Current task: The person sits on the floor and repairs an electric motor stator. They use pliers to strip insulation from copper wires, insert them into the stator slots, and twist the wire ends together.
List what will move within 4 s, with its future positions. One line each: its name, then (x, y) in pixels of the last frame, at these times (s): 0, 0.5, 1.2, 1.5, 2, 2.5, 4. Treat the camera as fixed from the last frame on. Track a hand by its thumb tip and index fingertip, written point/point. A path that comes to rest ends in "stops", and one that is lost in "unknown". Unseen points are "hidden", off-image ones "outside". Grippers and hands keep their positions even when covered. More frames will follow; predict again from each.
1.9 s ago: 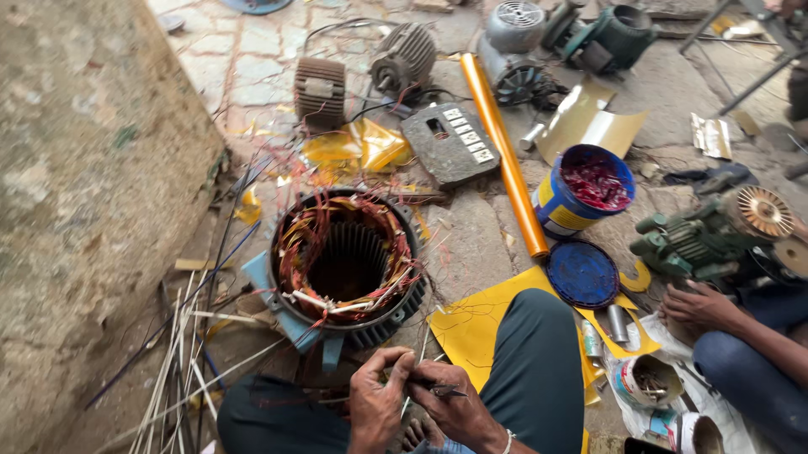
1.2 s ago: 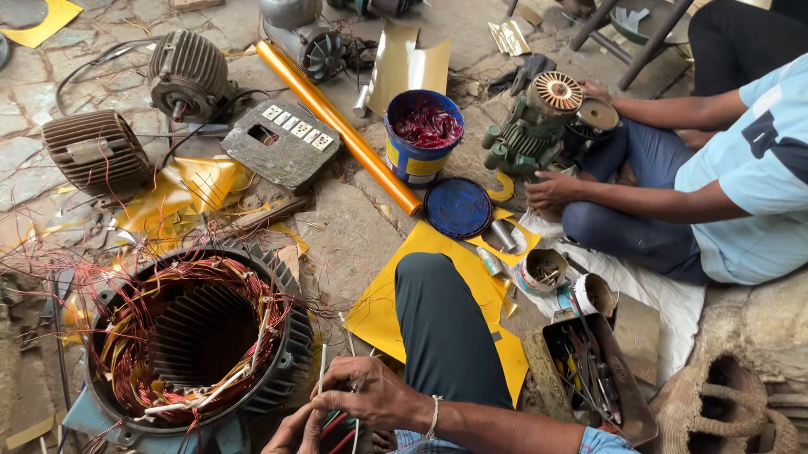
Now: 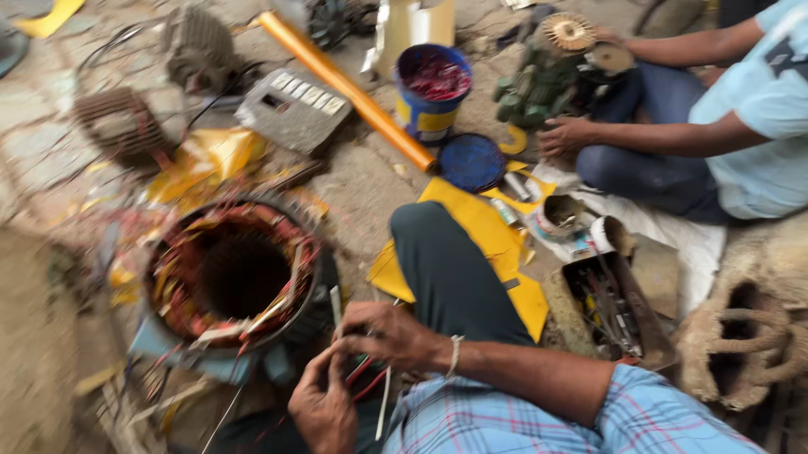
metal scissors: (367, 332) (391, 286) (375, 151) (377, 152) (392, 153) (391, 158) hidden
short white insulation sleeve: (337, 315) (348, 272) (351, 122) (355, 120) (370, 125) (363, 127) (298, 170)
copper lead wire strands: hidden hidden (288, 195) (297, 183) (321, 153) (322, 156) (301, 184)
left hand: (340, 352)/(340, 342) (327, 319)/(325, 307) (302, 203)/(284, 197) (308, 189)/(302, 189) (324, 157)/(321, 154) (325, 168)/(324, 156) (309, 196)/(309, 199)
right hand: (340, 349)/(345, 340) (337, 304)/(332, 303) (326, 140)/(330, 146) (330, 140)/(331, 142) (342, 142)/(336, 141) (339, 148)/(332, 149) (315, 187)/(314, 178)

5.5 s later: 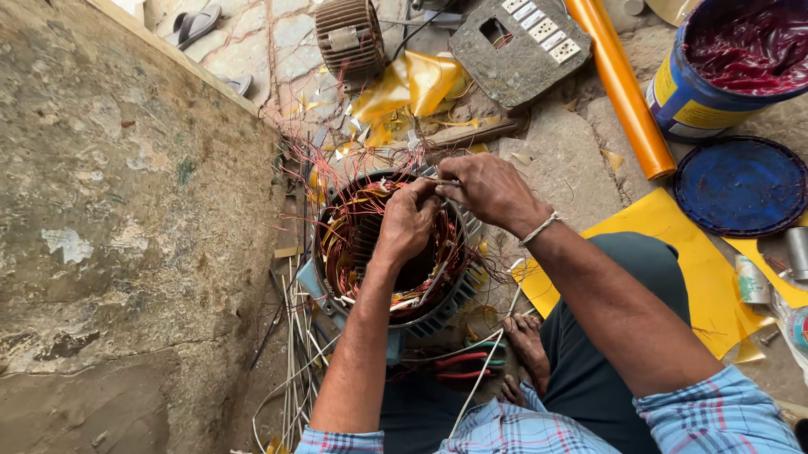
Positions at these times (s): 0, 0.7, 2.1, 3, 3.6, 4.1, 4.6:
metal scissors: hidden (474, 221) (519, 361) (526, 366) (578, 294) (554, 335) (599, 254)
short white insulation sleeve: (438, 180) hidden (450, 258) (435, 247) (437, 238) (423, 249) (436, 230)
copper lead wire strands: (429, 180) hidden (470, 243) (466, 255) (476, 252) (459, 283) (486, 233)
left hand: (437, 199)/(443, 187) (446, 203)/(442, 191) (457, 242)/(464, 226) (474, 282)/(484, 257) (469, 270)/(483, 257) (460, 277)/(468, 262) (470, 289)/(466, 278)
right hand: (439, 193)/(453, 183) (433, 205)/(431, 195) (489, 321)/(477, 303) (484, 321)/(471, 308) (517, 274)/(513, 263) (494, 297)/(488, 284) (521, 208)/(518, 206)

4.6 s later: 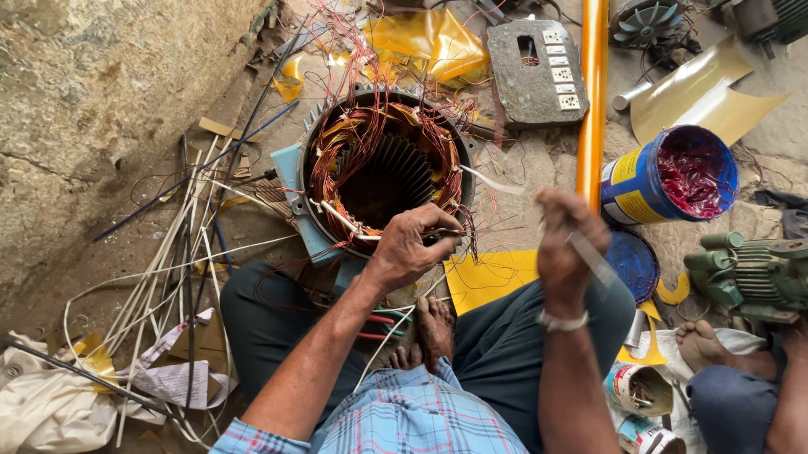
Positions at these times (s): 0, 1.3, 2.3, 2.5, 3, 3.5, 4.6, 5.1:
metal scissors: (588, 256) (523, 268) (557, 331) (536, 331) (562, 305) (551, 300) hidden (456, 310)
long blue insulation sleeve: hidden hidden (203, 243) (179, 243) (491, 275) (539, 237) (524, 257) (524, 127)
copper lead wire strands: (540, 193) hidden (581, 175) stops
left hand: (456, 241)/(457, 230) (118, 320)/(96, 314) (218, 258)/(212, 260) (173, 276)/(183, 257) (423, 319)/(422, 312) (442, 318)/(438, 306) (474, 287)/(477, 275) (490, 182)/(488, 171)
right hand: (548, 195)/(544, 192) (504, 249)/(494, 237) (512, 277)/(501, 274) (477, 282)/(461, 283) (504, 273)/(490, 268) (483, 273)/(476, 273) (455, 318)/(448, 310) (438, 328)/(436, 322)

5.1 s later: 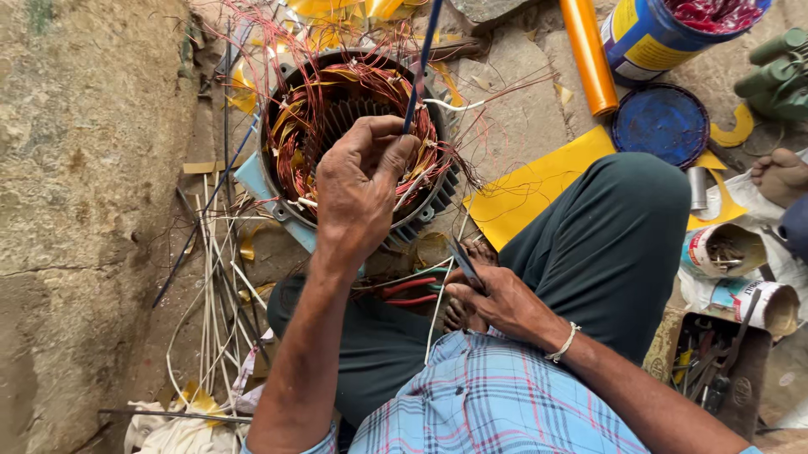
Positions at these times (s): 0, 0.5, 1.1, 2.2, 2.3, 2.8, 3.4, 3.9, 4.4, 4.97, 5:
metal scissors: (465, 265) (464, 268) (463, 267) (471, 242) (471, 242) (490, 281) (504, 263) (531, 269) (552, 250) (520, 230) (522, 228)
long blue insulation sleeve: (423, 63) (432, 74) (426, 106) (556, 135) (557, 149) (540, 201) (489, 156) stops
short blue insulation sleeve: hidden hidden hidden hidden hidden hidden hidden (492, 240) (517, 220) (473, 190) (471, 189)
left hand: (414, 142)/(411, 128) (417, 150)/(414, 135) (416, 154)/(416, 143) (441, 201)/(440, 193) (443, 211)/(441, 203) (454, 248)/(454, 241) (465, 238)/(463, 226) (473, 213)/(468, 182) (468, 197)/(459, 158) (476, 206)/(479, 180) (475, 205)/(477, 176)
right hand: (450, 291)/(451, 282) (450, 293)/(450, 283) (449, 293)/(448, 284) (479, 285)/(472, 227) (481, 287)/(472, 230) (494, 316)/(488, 269) (484, 287)/(487, 255) (468, 267)/(461, 258) (487, 243)/(478, 236) (466, 226)/(459, 222) (467, 224)/(460, 220)

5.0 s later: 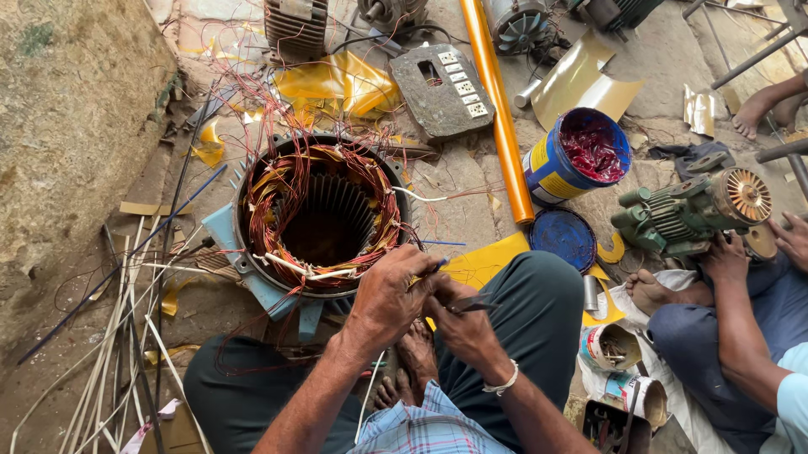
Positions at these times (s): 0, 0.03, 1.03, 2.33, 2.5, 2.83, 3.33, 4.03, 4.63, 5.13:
metal scissors: (467, 305) (469, 304) (537, 281) (509, 248) (505, 252) (493, 251) (498, 241) (526, 237) (476, 240) (500, 234)
short blue insulation sleeve: (433, 266) (432, 265) (503, 238) (498, 215) (482, 226) (480, 217) (486, 204) (479, 210) (445, 206) (442, 209)
left hand: (439, 279)/(442, 257) (437, 278)/(442, 254) (434, 259)/(443, 244) (415, 267)/(412, 248) (413, 258)/(412, 247) (417, 253)/(415, 241) (412, 249)/(408, 239) (405, 246)/(401, 242) (392, 249)/(385, 226) (396, 245)/(389, 247)
right hand: (422, 297)/(415, 293) (423, 296)/(416, 292) (469, 248)/(464, 237) (447, 234)/(444, 235) (443, 237)/(438, 234) (437, 237)/(436, 239) (438, 231)/(428, 218) (454, 220)/(449, 211) (413, 228)/(411, 220) (440, 209)/(436, 202)

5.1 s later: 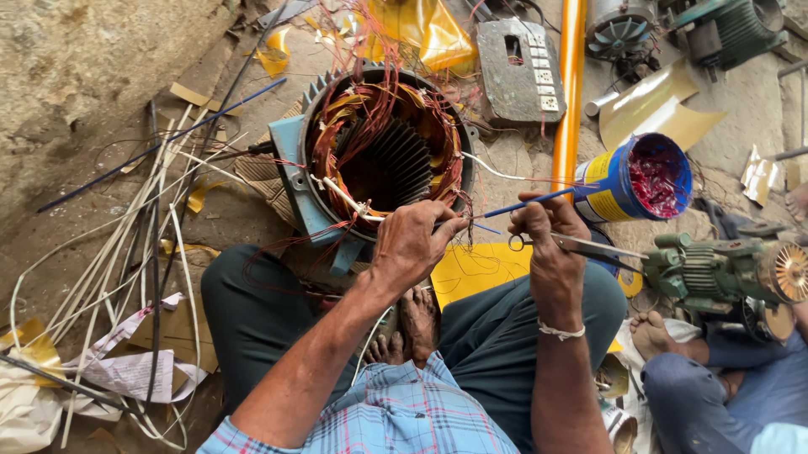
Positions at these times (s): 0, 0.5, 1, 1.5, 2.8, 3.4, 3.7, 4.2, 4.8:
metal scissors: (581, 247) (543, 249) (514, 238) (506, 239) hidden (680, 224) (633, 206) (594, 195) (524, 197)
long blue insulation sleeve: (486, 228) hidden hidden hidden (482, 220) (669, 192) (630, 166) (601, 164) (532, 167)
short blue insulation sleeve: (528, 203) (507, 210) (464, 218) (431, 233) (461, 228) (435, 217) (435, 217) (435, 217) hidden
left hand: (465, 222)/(454, 222) (461, 226)/(453, 221) (439, 233)/(449, 196) (413, 204)/(434, 182) (460, 234)/(457, 186) (454, 249)/(451, 211) (409, 248)/(406, 227) (409, 263)/(410, 250) (487, 189)/(492, 168)
right hand: (529, 203)/(522, 194) (494, 217)/(497, 207) (461, 219)/(457, 215) (455, 217)/(451, 211) (504, 227)/(504, 232) (670, 196)/(672, 195) (589, 166)/(586, 159) (533, 165)/(537, 154) (499, 174)/(499, 160)

